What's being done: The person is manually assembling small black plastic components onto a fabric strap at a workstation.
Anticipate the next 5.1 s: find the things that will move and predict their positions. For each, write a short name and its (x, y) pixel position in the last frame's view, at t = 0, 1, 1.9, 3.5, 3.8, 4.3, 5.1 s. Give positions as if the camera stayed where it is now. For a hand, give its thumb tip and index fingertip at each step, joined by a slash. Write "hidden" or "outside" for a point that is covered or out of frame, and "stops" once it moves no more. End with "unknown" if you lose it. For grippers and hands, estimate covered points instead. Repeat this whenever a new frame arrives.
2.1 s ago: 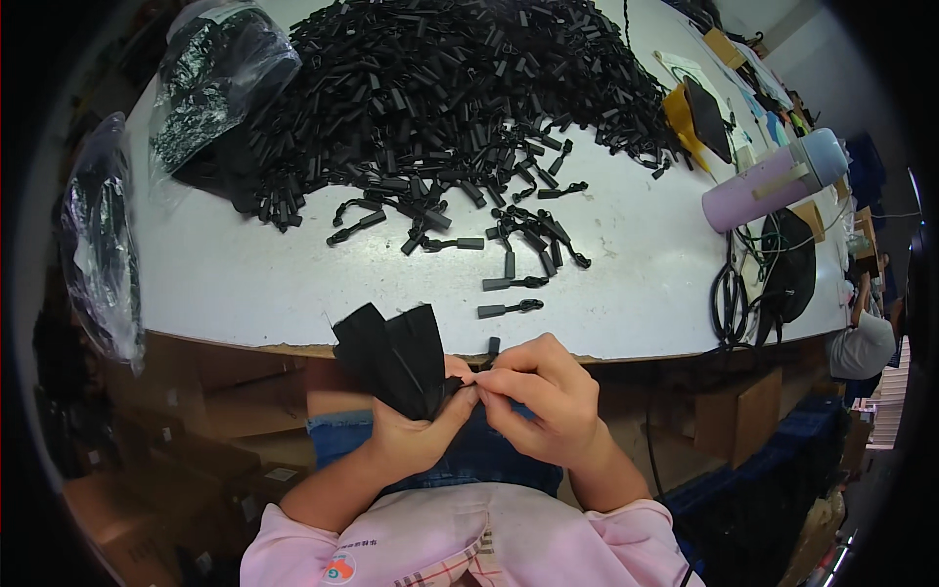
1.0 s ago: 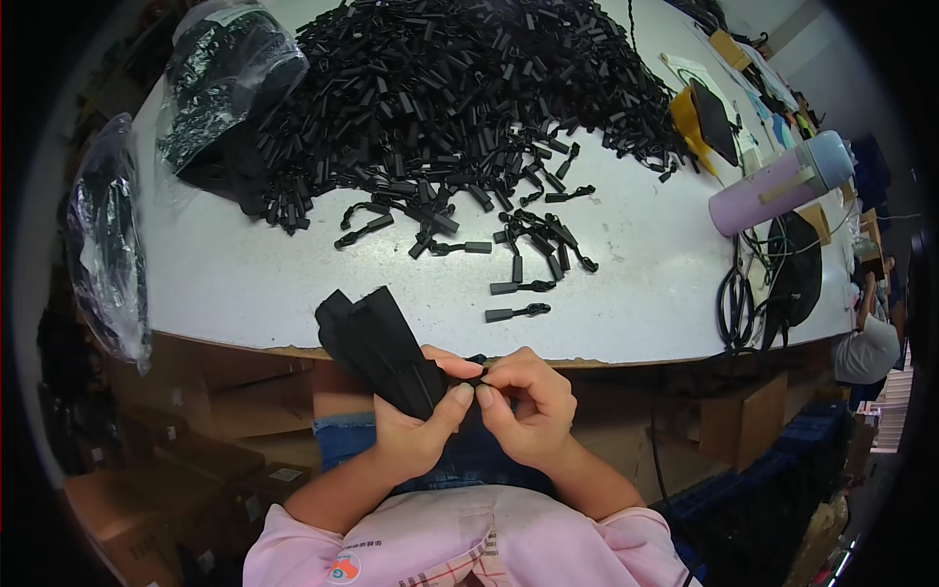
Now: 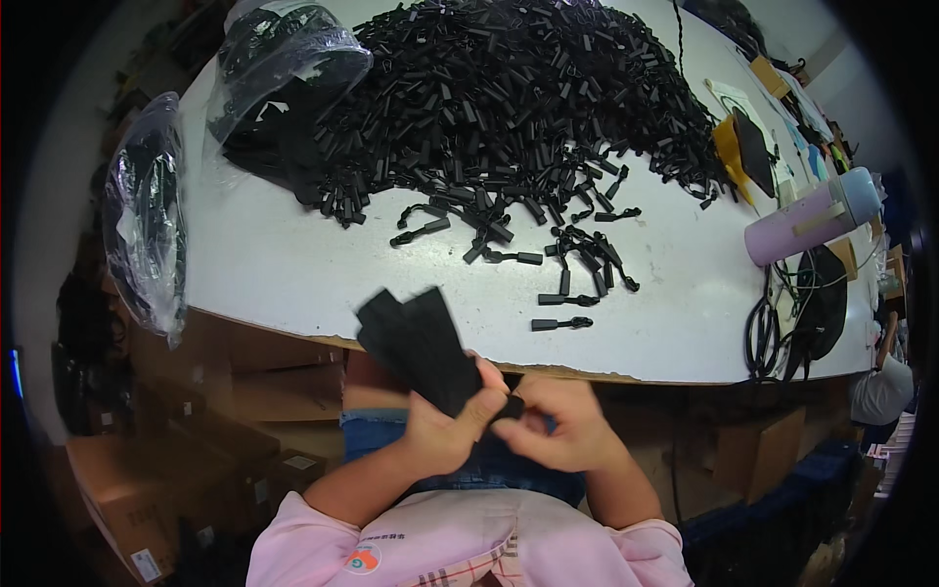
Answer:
bundle of black fabric zipper strips: (425, 352) (475, 357) (458, 345) (449, 344) (448, 350) (454, 341) (452, 349)
black plastic zipper pull: (562, 323) (562, 323) (550, 322) (528, 386) (524, 371) stops
left hand: (500, 388)/(495, 384) (518, 411)/(516, 399) (518, 390)/(519, 380) (512, 398)/(518, 380) (518, 391)/(523, 371) (516, 391)/(523, 373) (512, 401)/(521, 382)
right hand: (504, 427)/(512, 416) (533, 403)/(539, 401) (573, 351)/(573, 343) (526, 400)/(528, 397) (527, 392)/(534, 390) (527, 398)/(529, 393) (526, 401)/(524, 395)

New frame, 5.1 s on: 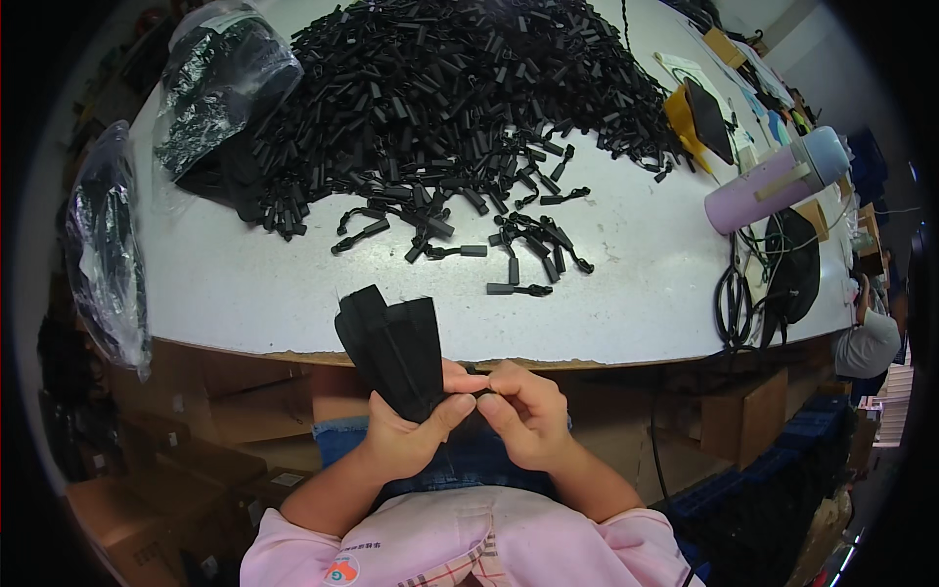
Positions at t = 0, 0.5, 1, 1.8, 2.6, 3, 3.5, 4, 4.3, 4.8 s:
bundle of black fabric zipper strips: (399, 355) (400, 369) (415, 358) (427, 365) (419, 361) (423, 345) (421, 342) (411, 340) (402, 346) (407, 347)
black scissors: (734, 295) (734, 295) (734, 295) (734, 295) (734, 295) (734, 295) (733, 294) (706, 361) (533, 410) (535, 416)
black plastic zipper pull: (480, 376) (477, 384) hidden hidden hidden (583, 263) (578, 274) stops
left hand: (468, 402)/(475, 381) (472, 406)/(471, 391) (474, 398)/(478, 387) (476, 411)/(472, 399) (468, 406)/(466, 397) (473, 395)/(468, 389) (474, 392)/(478, 374) (469, 390)/(473, 373) (462, 397)/(467, 380) (461, 399)/(463, 383)
right hand: (483, 399)/(481, 393) (491, 401)/(493, 383) (486, 395)/(494, 382) (486, 408)/(491, 393) (490, 397)/(488, 390) (591, 294)/(607, 269) (731, 320)/(745, 302) (672, 386)/(705, 363) (534, 448)/(575, 394) (533, 458)/(565, 400)

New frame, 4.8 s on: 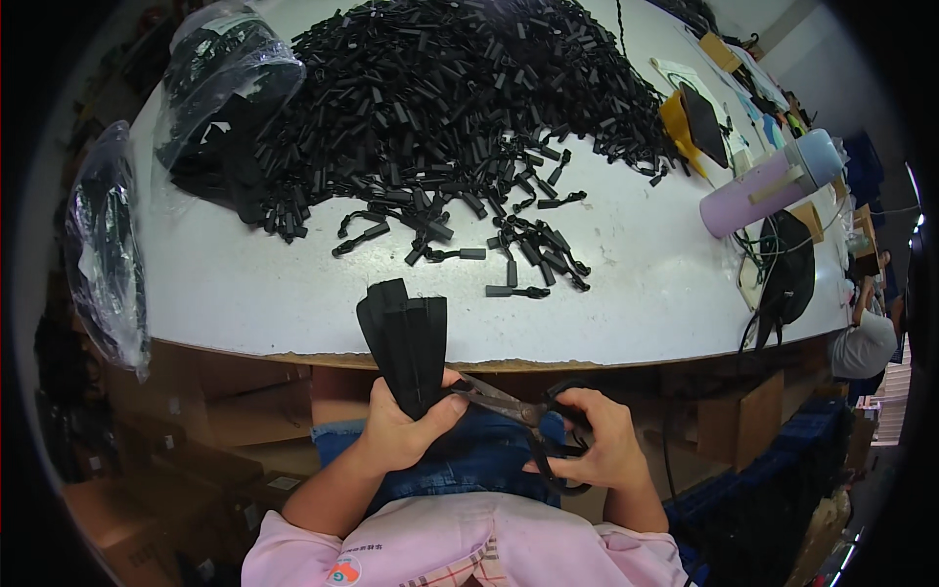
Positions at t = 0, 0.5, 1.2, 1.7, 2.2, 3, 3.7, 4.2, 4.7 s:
bundle of black fabric zipper strips: (408, 349) (409, 345) (378, 342) (383, 344) (405, 349) (391, 361) (396, 360) (389, 367) (405, 364)
black scissors: (534, 417) (532, 417) (674, 297) (679, 291) stops
black plastic zipper pull: (575, 277) (575, 277) (575, 277) (577, 278) (466, 359) (468, 357) (479, 364) (475, 381) hidden
left hand: (461, 401)/(463, 384) (463, 393)/(467, 385) (447, 383)/(446, 371) (454, 386)/(452, 374) (473, 393)/(473, 380) (465, 396)/(460, 369) (468, 404)/(474, 383) (466, 412)/(471, 396) (467, 411)/(465, 405)
right hand: (532, 459)/(563, 402) (526, 459)/(560, 408) (665, 334)/(695, 317) (571, 323)/(581, 297) (498, 387)/(495, 371) (486, 398)/(490, 383) (483, 403)/(485, 399) (483, 412)/(486, 403) (475, 437)/(482, 426)

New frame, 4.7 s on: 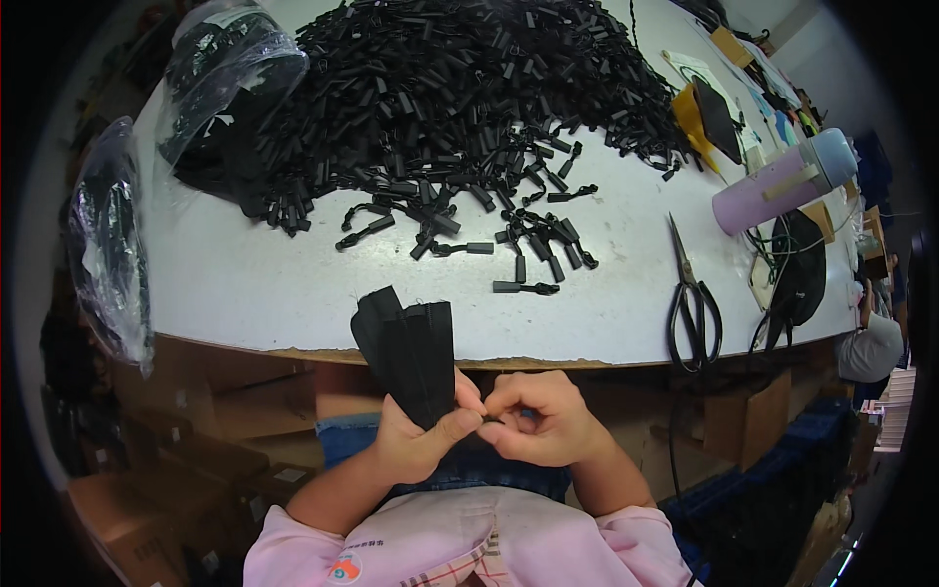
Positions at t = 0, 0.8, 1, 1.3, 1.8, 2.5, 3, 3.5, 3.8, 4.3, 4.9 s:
bundle of black fabric zipper strips: (412, 360) (414, 348) (413, 395) (408, 362) (421, 340) (415, 343) (420, 349) (410, 345) (412, 343) (412, 352) (402, 330)
black plastic zipper pull: (525, 288) (525, 288) (525, 288) (525, 288) (525, 288) (517, 313) (496, 342) (493, 367) (486, 354) (484, 364) hidden
left hand: (474, 409)/(473, 402) (478, 409)/(474, 388) (483, 414)/(483, 396) (477, 406)/(482, 392) (486, 376)/(487, 370) (477, 382)/(479, 371) (483, 397)/(482, 380) (477, 398)/(476, 376) (479, 394)/(483, 373) (479, 401)/(484, 383) (400, 358)/(459, 350)
right hand: (482, 435)/(489, 424) (494, 408)/(496, 401) (497, 408)/(497, 407) (523, 365)/(525, 354) (543, 327)/(546, 318) (531, 363)/(528, 341) (502, 392)/(503, 377) (501, 397)/(501, 386) (496, 397)/(495, 389) (494, 406)/(489, 402) (466, 425)/(477, 401)

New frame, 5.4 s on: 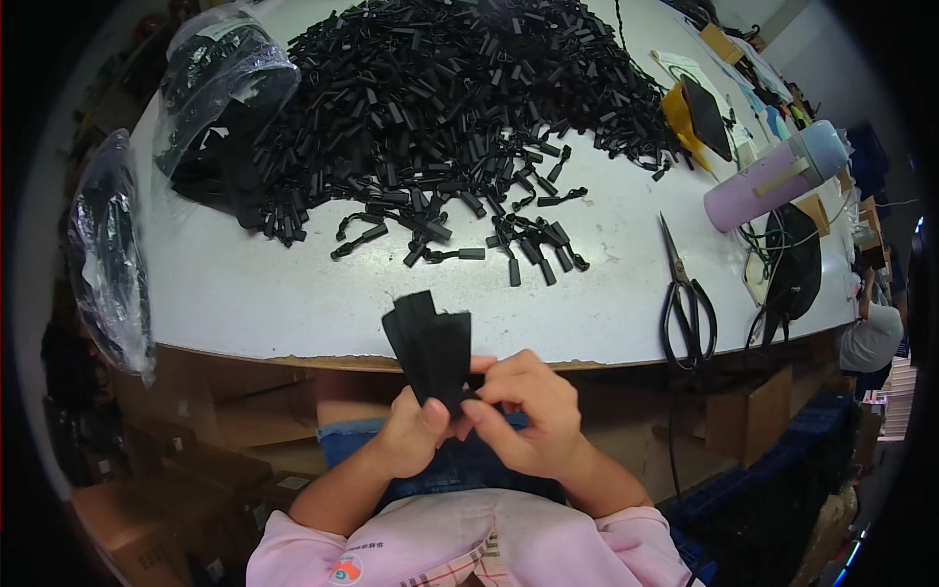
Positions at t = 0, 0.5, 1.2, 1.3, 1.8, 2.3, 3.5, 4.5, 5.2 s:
bundle of black fabric zipper strips: (436, 357) (427, 349) (198, 369) (190, 369) (173, 365) (249, 274) (397, 281) (445, 349) (422, 340)
handful of black fabric strips: hidden hidden (216, 181) (216, 181) (224, 157) (206, 201) (291, 33) (671, 313) (444, 434)
left hand: (442, 401)/(488, 364) (441, 382)/(469, 391) (173, 348)/(191, 333) (170, 350)/(184, 335) (170, 351)/(177, 339) (207, 211)/(236, 203) (359, 226)/(403, 224) (483, 384)/(485, 370) (437, 357)/(476, 337)
right hand: (470, 403)/(483, 394) outside (269, 277)/(263, 218) (242, 248)/(241, 168) (229, 178)/(234, 150) (274, 232)/(264, 205) (471, 106)/(461, 43) (787, 292)/(769, 257) (451, 487)/(430, 491)

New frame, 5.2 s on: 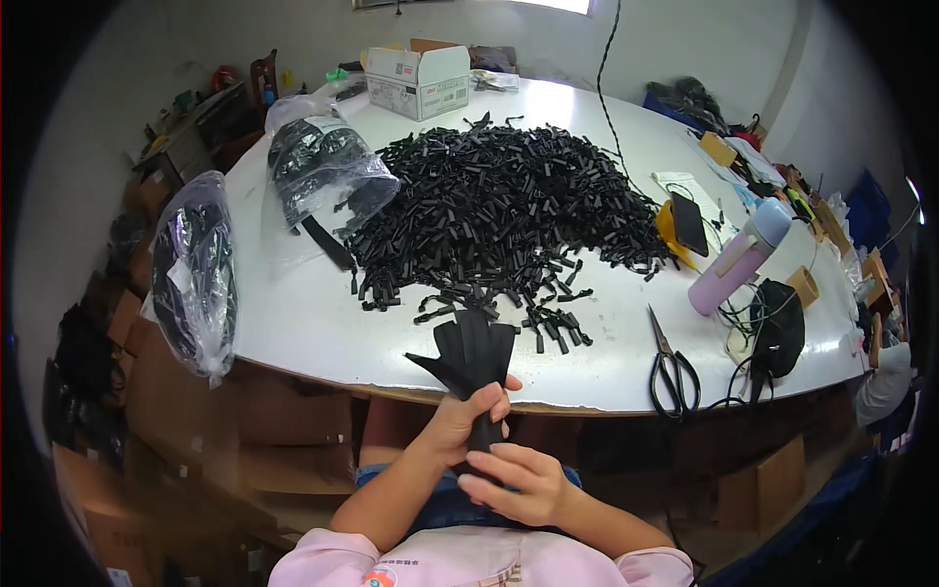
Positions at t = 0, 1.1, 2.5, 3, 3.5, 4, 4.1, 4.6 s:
bundle of black fabric zipper strips: (477, 374) (453, 374) (459, 383) (387, 359) (500, 406) (497, 428) (496, 431) (474, 404)
handful of black fabric strips: (486, 437) (569, 405) hidden hidden hidden hidden hidden hidden
left hand: (486, 385)/(511, 383) (480, 398)/(482, 390) (501, 393)/(497, 385) (370, 353)/(441, 346) (516, 451)/(524, 442) (517, 474)/(520, 462) (516, 471)/(517, 458) (500, 428)/(508, 424)
right hand: (483, 489)/(470, 482) (572, 406)/(573, 396) (493, 446)/(512, 377) (548, 426)/(527, 412) (535, 395)/(521, 361) (492, 423)/(492, 383) (493, 421)/(491, 384) (518, 363)/(532, 318)

